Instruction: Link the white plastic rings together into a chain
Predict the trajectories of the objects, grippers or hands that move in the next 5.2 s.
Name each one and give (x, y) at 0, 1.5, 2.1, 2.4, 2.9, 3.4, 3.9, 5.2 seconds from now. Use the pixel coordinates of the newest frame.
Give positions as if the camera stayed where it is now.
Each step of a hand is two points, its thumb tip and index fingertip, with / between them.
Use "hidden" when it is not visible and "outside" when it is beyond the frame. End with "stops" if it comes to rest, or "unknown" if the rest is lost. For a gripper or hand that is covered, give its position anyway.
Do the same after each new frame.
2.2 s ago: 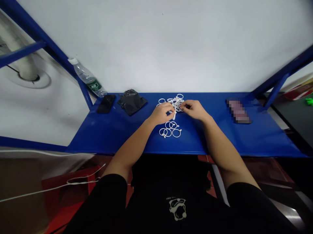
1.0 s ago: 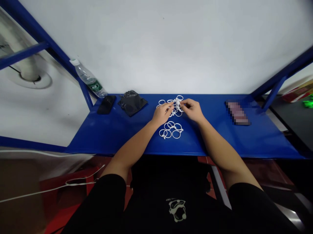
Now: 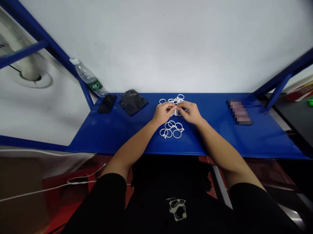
white plastic ring: (176, 112) (186, 126) stops
white plastic ring: hidden hidden (174, 107) (175, 108) (178, 109) (182, 119) stops
white plastic ring: hidden hidden hidden hidden hidden hidden (174, 108) (175, 115)
left hand: (175, 107)/(175, 107) (172, 115)/(172, 114) (170, 109)/(172, 107) (174, 108)/(177, 107) (174, 108)/(174, 110) (168, 108)/(169, 107) (169, 109)/(174, 107) (176, 110)/(177, 111)
right hand: (176, 107)/(174, 109) (178, 113)/(176, 109) (181, 107)/(177, 105) (177, 108)/(176, 108) (178, 109)/(178, 110) (179, 116)/(177, 117) (178, 111)/(175, 109) (182, 104)/(181, 104)

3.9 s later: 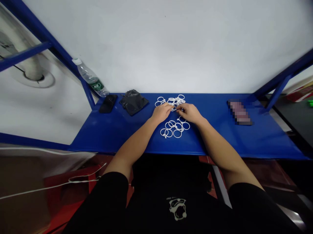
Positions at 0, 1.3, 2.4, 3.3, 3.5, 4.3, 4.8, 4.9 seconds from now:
white plastic ring: (174, 108) (176, 115) (190, 130) stops
white plastic ring: hidden hidden (184, 105) (176, 111) (177, 111) (185, 120) stops
white plastic ring: hidden hidden hidden hidden hidden (182, 106) (175, 111) (175, 110)
left hand: (170, 109)/(174, 107) (177, 111)/(177, 111) (178, 115)/(179, 113) (174, 108)/(174, 109) (175, 108)/(175, 110) (180, 114)/(181, 114) (175, 105)/(176, 105) (174, 105)/(176, 105)
right hand: (178, 111)/(175, 110) (183, 104)/(181, 104) (186, 103)/(183, 98) (177, 108)/(175, 110) (178, 108)/(176, 109) (183, 105)/(182, 104) (178, 108)/(175, 109) (179, 107)/(175, 109)

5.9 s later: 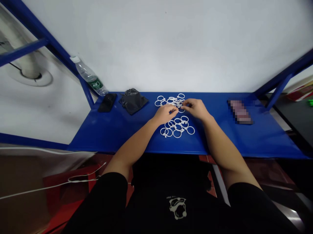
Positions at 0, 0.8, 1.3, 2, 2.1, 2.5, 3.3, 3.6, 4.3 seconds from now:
white plastic ring: (181, 109) (181, 110) (177, 111) (178, 113) (178, 116) hidden hidden hidden hidden
white plastic ring: hidden hidden hidden hidden hidden (180, 105) (176, 107) (176, 109) (179, 118)
left hand: (177, 111)/(178, 112) (178, 112)/(177, 114) (176, 108)/(177, 108) (178, 111)/(179, 111) (180, 115)/(182, 114) (184, 121)/(186, 120) (173, 106)/(175, 106) (174, 106)/(175, 107) (180, 118)/(182, 119)

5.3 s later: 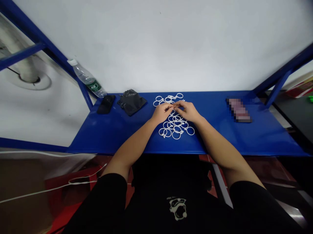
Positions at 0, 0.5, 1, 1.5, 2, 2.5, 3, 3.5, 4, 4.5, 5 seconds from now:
white plastic ring: hidden hidden hidden hidden (180, 103) (183, 103) (174, 105) (173, 110) (174, 116) hidden hidden
white plastic ring: hidden hidden hidden hidden hidden hidden hidden hidden (161, 103) (160, 97) (173, 106)
left hand: (172, 107)/(174, 107) (167, 115)/(169, 113) (172, 108)/(174, 108) (173, 105)/(171, 106) (161, 105)/(162, 102) (162, 99)/(163, 96) (173, 103)/(174, 102) (175, 103)/(174, 111) (161, 105)/(164, 103) (161, 102)/(164, 99) (173, 106)/(173, 103)
right hand: (175, 109)/(172, 107) (176, 111)/(172, 111) (176, 109)/(171, 108) (174, 106)/(171, 107) (182, 103)/(179, 100) (182, 103)/(180, 103) (176, 104)/(174, 101) (174, 106)/(174, 108) (171, 113)/(176, 116) (174, 109)/(171, 108) (174, 107)/(172, 106)

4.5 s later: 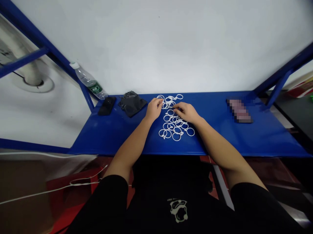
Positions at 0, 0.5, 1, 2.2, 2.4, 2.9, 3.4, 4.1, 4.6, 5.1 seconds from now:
white plastic ring: (160, 99) (173, 107) (174, 110) (172, 113) (173, 113) hidden hidden hidden hidden hidden
white plastic ring: hidden hidden hidden hidden (167, 105) (166, 105) (167, 108) (173, 112) (173, 113) hidden
left hand: (161, 104)/(164, 100) (173, 107)/(172, 104) (174, 108)/(173, 107) (168, 113)/(169, 114) (164, 107)/(163, 104) (164, 108)/(166, 105) (164, 110)/(166, 108) (172, 109)/(173, 106) (168, 107)/(170, 104) (171, 112)/(172, 114)

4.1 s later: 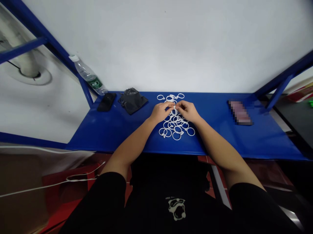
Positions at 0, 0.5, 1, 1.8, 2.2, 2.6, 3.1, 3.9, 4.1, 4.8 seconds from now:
white plastic ring: hidden (174, 104) (176, 106) (174, 107) (175, 108) (180, 110) hidden hidden hidden hidden
white plastic ring: (160, 98) (160, 98) (160, 98) (160, 98) (160, 98) (160, 98) (160, 98) (160, 98) (161, 98) (174, 107)
left hand: (173, 108)/(175, 105) (169, 105)/(172, 103) (172, 111)/(173, 113) (173, 106)/(173, 106) (174, 107)/(174, 108) (168, 105)/(169, 101) (170, 106)/(170, 106) (164, 103)/(166, 99) (161, 104)/(163, 100) (173, 107)/(175, 106)

